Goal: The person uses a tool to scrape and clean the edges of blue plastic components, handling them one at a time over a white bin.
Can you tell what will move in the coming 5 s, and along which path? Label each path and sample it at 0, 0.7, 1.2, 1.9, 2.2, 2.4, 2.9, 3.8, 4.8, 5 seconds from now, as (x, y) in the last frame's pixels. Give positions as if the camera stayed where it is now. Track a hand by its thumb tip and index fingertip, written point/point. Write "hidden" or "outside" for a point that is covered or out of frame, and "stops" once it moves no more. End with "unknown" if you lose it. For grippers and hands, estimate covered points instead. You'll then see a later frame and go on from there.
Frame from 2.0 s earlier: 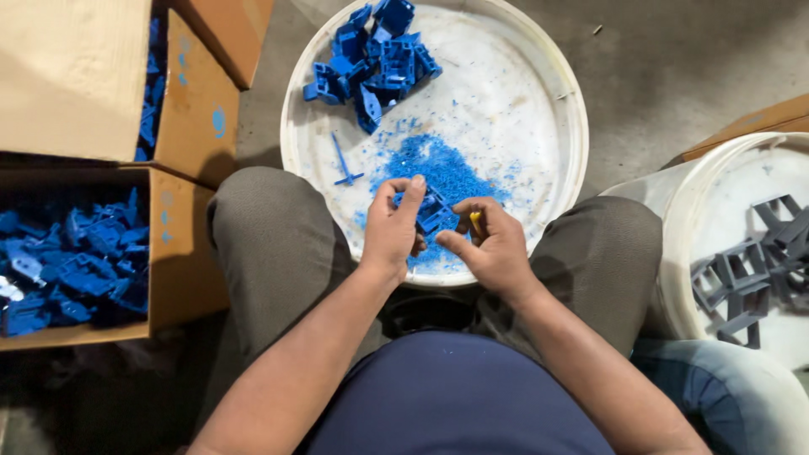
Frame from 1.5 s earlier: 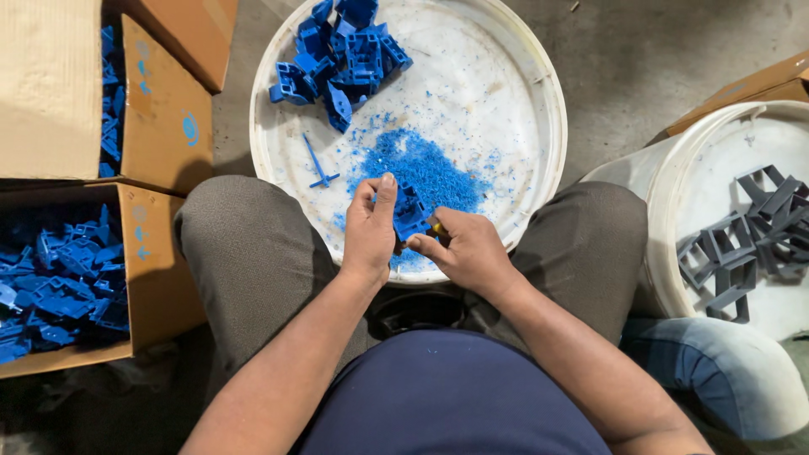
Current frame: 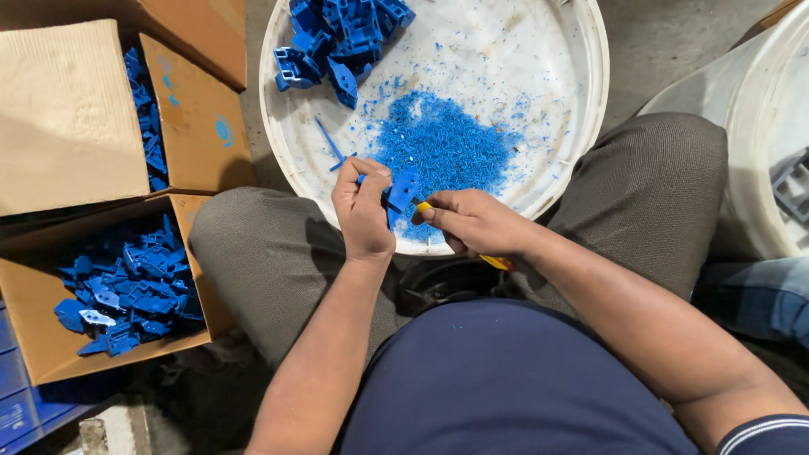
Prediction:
blue plastic component: (398, 193) (399, 195) (398, 190) (396, 190) (394, 187) (398, 194) (387, 189) (394, 194) (379, 191) (391, 187)
yellow utility knife: (460, 234) (456, 233) (428, 203) (427, 202) (444, 199) (416, 217) (428, 198) (420, 230) (460, 187) (459, 171)
left hand: (382, 175)/(379, 180) (381, 172)/(379, 180) (380, 170)/(379, 181) (375, 168)/(375, 183) (375, 170)/(373, 181) (381, 170)/(377, 173) (373, 162)/(373, 168) (382, 173)/(378, 181) (358, 162)/(357, 177) (392, 168)/(385, 182)
right hand: (429, 213)/(417, 222) (423, 213)/(411, 220) (421, 213)/(429, 208) (420, 210)/(433, 210) (436, 206)/(453, 212) (415, 225)/(425, 225) (424, 208)/(431, 209) (413, 230)/(413, 239) (452, 196)/(464, 195) (453, 184)/(467, 180)

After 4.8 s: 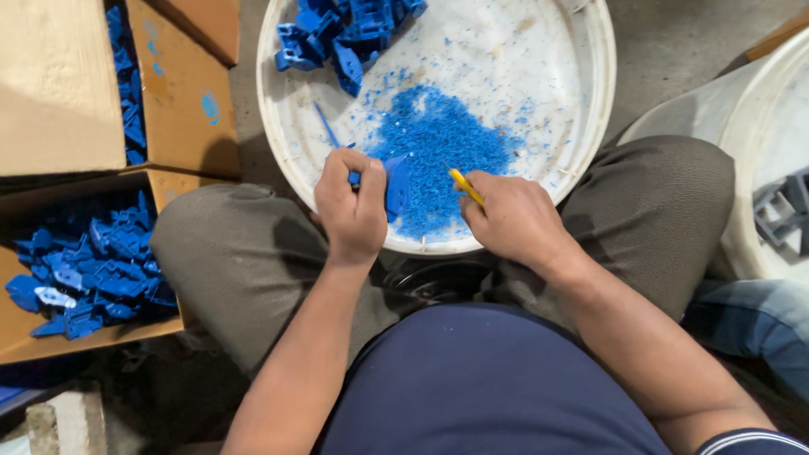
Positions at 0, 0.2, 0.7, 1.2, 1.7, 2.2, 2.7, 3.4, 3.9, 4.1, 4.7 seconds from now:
blue plastic component: (391, 187) (402, 183) (425, 176) (353, 166) (395, 181) (411, 195) (412, 197) (410, 188) (417, 194) (409, 185) (411, 189)
yellow utility knife: (469, 190) (469, 173) (451, 177) (462, 167) (446, 191) (435, 207) (435, 210) (436, 199) (440, 194) (441, 187) (441, 198)
left hand: (372, 155)/(369, 171) (408, 165)/(400, 179) (411, 152)/(419, 144) (375, 175)/(358, 150) (425, 217)/(406, 170) (430, 227)/(427, 183) (442, 230)/(428, 184) (445, 216)/(427, 182) (459, 212)/(423, 177) (451, 199)/(419, 174) (441, 216)/(426, 172)
right hand: (460, 198)/(472, 198) (462, 186)/(475, 184) (439, 189)/(442, 195) (460, 182)/(466, 175) (456, 201)/(449, 186) (441, 215)/(444, 200) (442, 216)/(444, 199) (446, 210)/(443, 192) (451, 207)/(443, 185) (450, 199)/(446, 191) (447, 203)/(448, 191)

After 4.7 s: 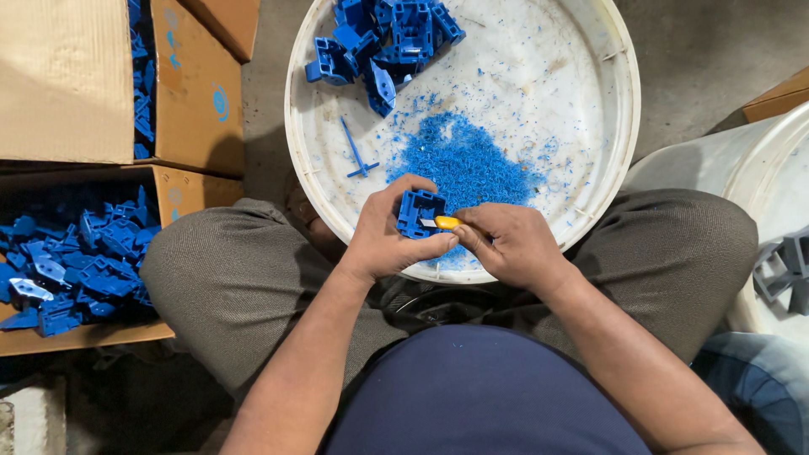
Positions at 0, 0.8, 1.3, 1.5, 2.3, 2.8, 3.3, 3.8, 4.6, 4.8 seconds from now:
left hand: (451, 244)/(437, 197) (454, 238)/(434, 200) (455, 239)/(434, 203) (454, 242)/(435, 202) (451, 236)/(430, 199) (442, 231)/(429, 192) (445, 235)/(433, 197) (444, 238)/(436, 200) (450, 233)/(433, 202) (447, 229)/(429, 193)

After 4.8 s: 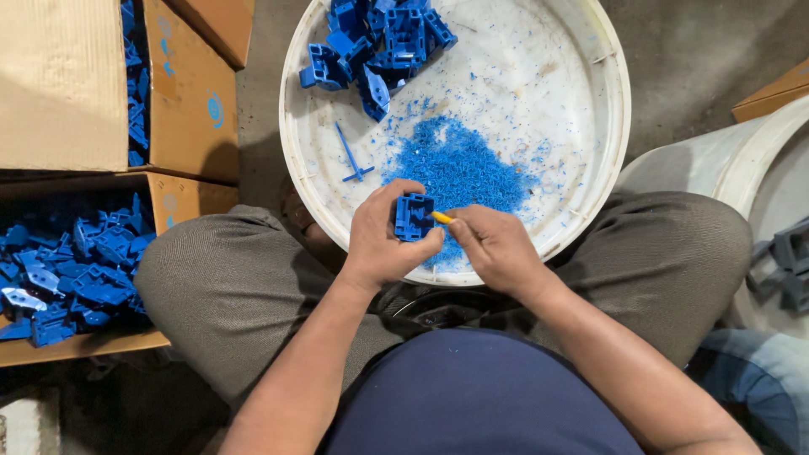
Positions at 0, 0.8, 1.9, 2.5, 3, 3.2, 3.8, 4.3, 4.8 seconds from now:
left hand: (441, 232)/(423, 195) (436, 233)/(428, 196) (452, 236)/(425, 204) (456, 240)/(425, 200) (461, 242)/(429, 201) (460, 243)/(429, 201) (460, 238)/(429, 197) stops
right hand: (449, 221)/(444, 217) (448, 224)/(462, 233) (458, 230)/(439, 201) (453, 221)/(455, 234) (453, 222)/(455, 236) (453, 225)/(453, 231) (452, 225)/(454, 231) (451, 235)/(451, 231) (452, 227)/(451, 211)

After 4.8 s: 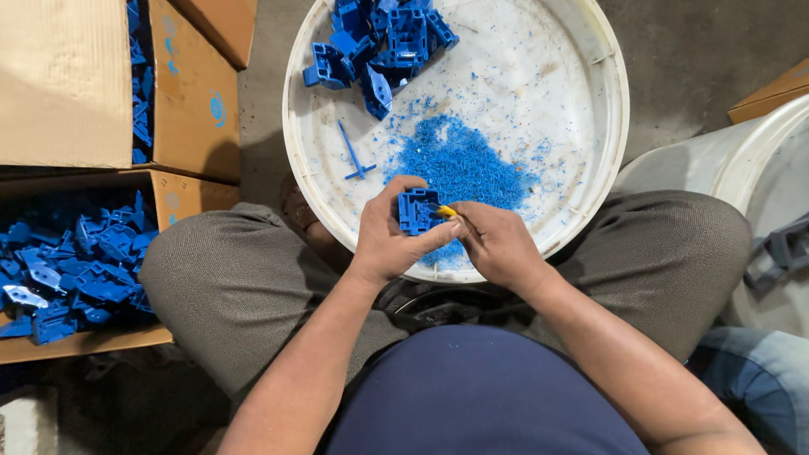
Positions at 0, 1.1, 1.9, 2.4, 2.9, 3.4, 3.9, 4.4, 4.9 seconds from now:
yellow utility knife: (450, 214) (447, 217) (448, 217) (448, 216) (448, 221) (442, 234) (447, 230) (443, 233) (441, 226)
left hand: (456, 231)/(430, 196) (453, 233)/(435, 196) (454, 231)/(433, 194) (454, 230)/(434, 194) (449, 235)/(432, 197) (440, 249)/(437, 210) (438, 248)/(436, 208) (443, 256)/(440, 211) (447, 247)/(433, 206)
right hand: (451, 223)/(449, 207) (451, 224)/(450, 207) (459, 225)/(449, 205) (456, 225)/(450, 206) (452, 224)/(448, 212) (445, 238)/(449, 239) (452, 239)/(452, 221) (447, 243)/(452, 225) (451, 237)/(451, 224)

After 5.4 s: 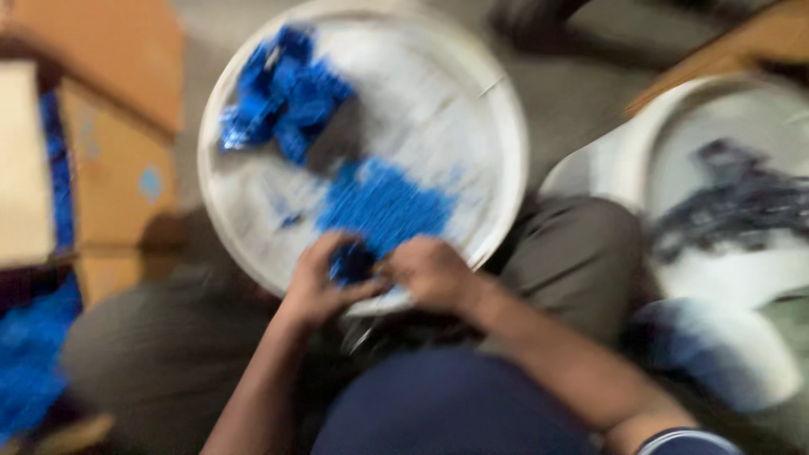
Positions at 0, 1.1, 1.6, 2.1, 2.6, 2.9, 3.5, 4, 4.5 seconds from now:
blue plastic component: (353, 263) (350, 257) (353, 258) (353, 257) (351, 257) (352, 259) (350, 262) (336, 248) (332, 280)
yellow utility knife: (383, 268) (379, 258) (381, 259) (380, 259) (378, 259) (377, 261) (399, 258) (389, 258) (419, 218)
left hand: (382, 283)/(364, 242) (387, 281)/(361, 240) (392, 281)/(360, 239) (391, 280)/(360, 241) (389, 279)/(364, 242) (389, 280)/(361, 244) (385, 287)/(360, 242) (377, 260)/(336, 237) (365, 296)/(326, 260)
right hand: (385, 272)/(392, 275) (380, 264)/(388, 257) (377, 266)/(391, 260) (383, 265)/(393, 263) (383, 263)/(388, 260) (382, 263)/(397, 270) (400, 256)/(408, 275) (392, 259)/(391, 271) (409, 229)/(408, 227)

